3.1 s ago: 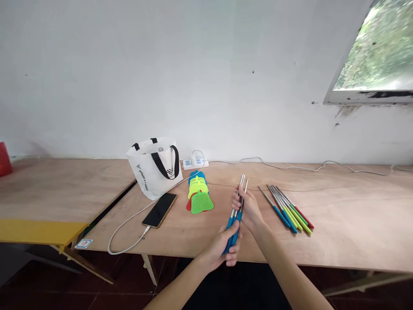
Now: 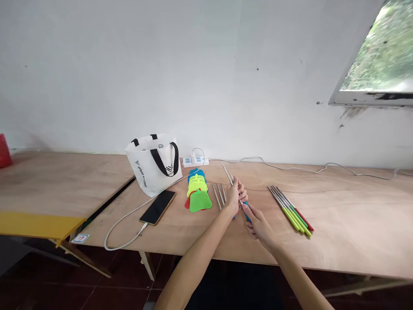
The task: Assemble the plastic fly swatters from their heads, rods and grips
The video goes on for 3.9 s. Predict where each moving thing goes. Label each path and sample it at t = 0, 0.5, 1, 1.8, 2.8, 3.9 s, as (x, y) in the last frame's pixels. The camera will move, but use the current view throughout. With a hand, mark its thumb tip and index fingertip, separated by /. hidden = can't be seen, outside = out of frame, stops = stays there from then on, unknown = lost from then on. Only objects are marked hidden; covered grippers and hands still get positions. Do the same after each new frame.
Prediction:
bunch of three metal rods: (219, 196) (219, 196) (219, 196) (235, 199) hidden hidden
pair of blue grips: (247, 211) (257, 201) (253, 203) stops
pair of metal rods: (232, 183) (217, 178) (220, 189) (223, 201) hidden hidden
bunch of yellow grips: (296, 220) (296, 220) (296, 220) (287, 213) (237, 220) (229, 224)
bunch of metal rods: (277, 196) (277, 196) (277, 196) (277, 196) (227, 184) (219, 187)
left hand: (236, 172)/(240, 183) (227, 171)/(222, 178) (223, 186)/(224, 181) (228, 189)/(228, 183) (233, 175)/(235, 185) (222, 171)/(222, 186)
right hand: (242, 205)/(244, 216) (250, 200)/(249, 195) (274, 207)/(269, 201) (288, 218)/(285, 213) (233, 213)/(228, 219) (224, 217)/(224, 227)

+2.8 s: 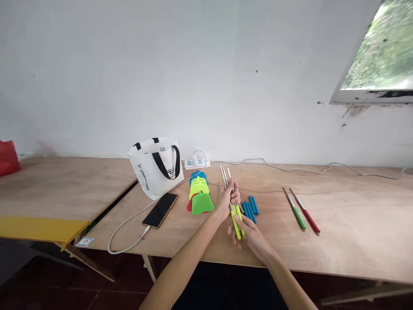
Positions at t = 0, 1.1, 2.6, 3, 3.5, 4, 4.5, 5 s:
bunch of yellow grips: (238, 223) (230, 228) (270, 209) (270, 209) (270, 209) (270, 209) (270, 209) (266, 209)
bunch of metal rods: (228, 187) (220, 189) (232, 201) (228, 201) (228, 201) (228, 201) (226, 199) (228, 195)
green grip: (299, 219) (299, 219) (300, 210) (259, 225) (291, 198) (274, 200) (270, 201) (268, 203)
red grip: (311, 221) (311, 221) hidden (257, 227) (264, 214) (269, 206) (272, 199) (272, 202)
metal rod: (288, 197) (288, 197) (287, 195) (249, 187) (220, 184) hidden hidden hidden
metal rod: (296, 199) (296, 199) (289, 197) (246, 187) (218, 186) hidden hidden hidden
left hand: (234, 178)/(236, 188) (223, 174)/(223, 188) (231, 186)/(226, 179) (256, 185)/(258, 197) (224, 179)/(226, 186) (226, 197)/(217, 182) (242, 215)/(234, 197) (249, 216)/(246, 200)
right hand: (235, 216)/(230, 222) (226, 220)/(226, 230) (295, 212)/(294, 213) (253, 214)/(252, 226) (281, 194)/(281, 203) (278, 201)/(273, 200) (272, 205)/(268, 199) (264, 214)/(261, 201)

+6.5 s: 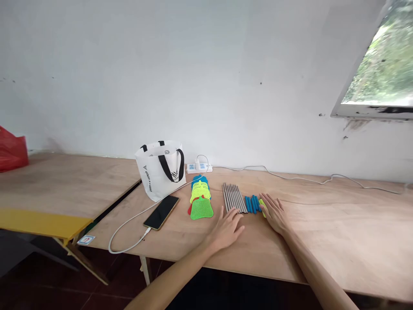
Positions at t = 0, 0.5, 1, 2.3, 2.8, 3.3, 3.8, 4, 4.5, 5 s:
metal rod: hidden hidden hidden (225, 198) (225, 199) (233, 219) (241, 221) (240, 220) (228, 226) (228, 226)
metal rod: hidden hidden hidden (224, 199) (224, 200) (232, 220) (241, 222) (239, 222) (227, 228) (227, 228)
green swatter head: (201, 208) (201, 208) (201, 208) (201, 208) (204, 208) (199, 215) (202, 226) (189, 228) (192, 225) (191, 220)
red swatter head: (190, 209) (190, 209) (190, 209) (190, 209) (199, 200) (204, 207) (212, 215) (201, 224) (199, 225) (198, 219)
left hand: (245, 227)/(245, 218) (211, 218)/(206, 233) (211, 218)/(207, 232) (212, 219)/(208, 231) (205, 215)/(205, 205) (205, 218)/(197, 212) (204, 225)/(202, 203) (194, 225)/(195, 207) (196, 227)/(197, 212) (192, 229)/(195, 212)
right hand: (260, 207)/(257, 196) (235, 234)/(229, 230) (236, 234)/(230, 228) (230, 213)/(222, 201) (226, 215)/(222, 210) (244, 231)/(236, 226) (259, 230)/(250, 224) (256, 231)/(246, 225) (255, 224)/(249, 216) (275, 207)/(274, 206)

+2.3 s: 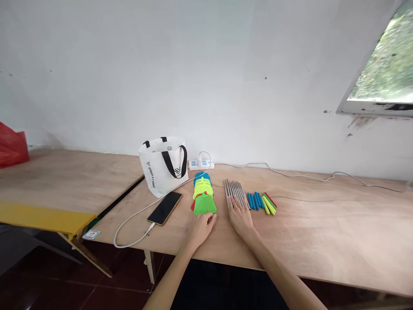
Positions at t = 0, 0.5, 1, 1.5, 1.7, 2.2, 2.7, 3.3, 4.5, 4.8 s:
green grip: (270, 201) (270, 201) (270, 201) (270, 201) (270, 201) (270, 201) (270, 201) (271, 200) (273, 234) (266, 229)
red grip: (271, 200) (271, 200) (271, 200) (271, 200) (271, 200) (271, 200) (271, 199) (275, 201) (273, 226) (266, 224)
metal rod: (228, 195) (229, 195) (237, 215) (245, 217) (244, 217) (233, 222) (233, 222) (233, 222) (235, 225) (231, 226)
metal rod: (226, 195) (227, 196) (235, 217) (244, 219) (242, 218) (231, 224) (231, 224) (231, 224) (233, 226) (230, 223)
green swatter head: (205, 205) (206, 205) (202, 211) (206, 221) (193, 224) (196, 221) (194, 216) (195, 219) (189, 218) (189, 218)
red swatter head: (193, 205) (202, 196) (206, 203) (215, 211) (204, 220) (202, 221) (201, 215) hidden (196, 207) (196, 207)
left hand: (215, 215)/(212, 227) (209, 211)/(208, 202) (208, 214)/(200, 208) (208, 221)/(205, 199) (197, 221)/(198, 203) (199, 222)/(200, 208) (196, 225)/(198, 209) (191, 230)/(201, 202) (226, 227)/(232, 227) (226, 224)/(228, 223)
right hand: (232, 210)/(225, 198) (229, 212)/(225, 206) (247, 227)/(239, 222) (262, 226)/(253, 221) (259, 227)/(249, 221) (258, 220)/(252, 212) (277, 204)/(276, 203) (275, 203)/(274, 201) (274, 233)/(272, 234) (265, 227)/(261, 223)

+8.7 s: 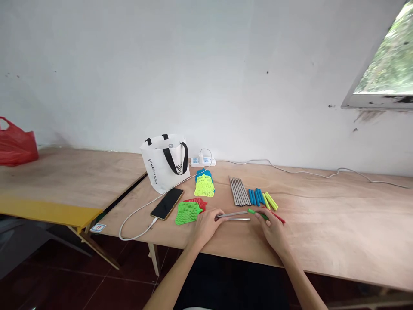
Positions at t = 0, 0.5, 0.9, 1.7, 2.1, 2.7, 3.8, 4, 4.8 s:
green grip: (258, 214) (257, 215) (248, 223) (249, 216) stops
red grip: (276, 216) (276, 216) (276, 216) (274, 214) (273, 214) (261, 216) (248, 221) stops
metal rod: (229, 214) (230, 216) (227, 220) (221, 211) (222, 211) stops
left hand: (227, 218)/(226, 218) (228, 219)/(229, 218) (229, 222)/(234, 215) (227, 223)/(229, 222) (225, 217)/(226, 219) (223, 214)/(225, 215) (226, 220)/(230, 220) (222, 218)/(226, 217) (228, 222)/(222, 229)
right hand: (256, 214)/(252, 212) (257, 215)/(252, 214) (249, 223)/(244, 222) (258, 216)/(254, 212) (272, 215)/(273, 214) (262, 218)/(259, 219) (249, 222)/(246, 222) (251, 221)/(246, 219) (248, 223)/(249, 227)

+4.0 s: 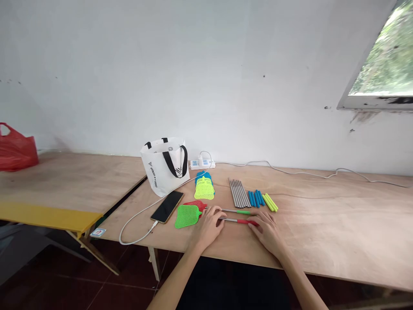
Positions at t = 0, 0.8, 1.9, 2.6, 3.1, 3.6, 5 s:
green grip: (247, 213) (247, 213) (247, 213) (247, 213) (247, 210) (250, 213) (251, 220)
red grip: (248, 222) (246, 222) (247, 216) (247, 216) (247, 215) (252, 221) (271, 228)
metal rod: (223, 210) (223, 210) (223, 210) (223, 210) (223, 209) (226, 205) (233, 219)
metal rod: (226, 220) (227, 221) (221, 216) (220, 216) (221, 215) (227, 212) (235, 222)
green swatter head: (187, 216) (187, 216) (187, 216) (187, 216) (187, 216) (190, 214) (199, 207)
red swatter head: (198, 206) (198, 206) (198, 206) (198, 206) (198, 206) (199, 206) (191, 216)
left hand: (223, 220)/(227, 219) (229, 224)/(222, 231) (228, 223)/(230, 221) (228, 223)/(230, 220) (228, 224)/(230, 221) (191, 217)/(191, 207) (203, 208)/(198, 204)
right hand: (251, 223)/(247, 221) (248, 225)/(250, 229) (250, 223)/(245, 223) (250, 223)/(245, 223) (248, 224)/(243, 214) (251, 220)/(249, 222) (246, 222)/(245, 224)

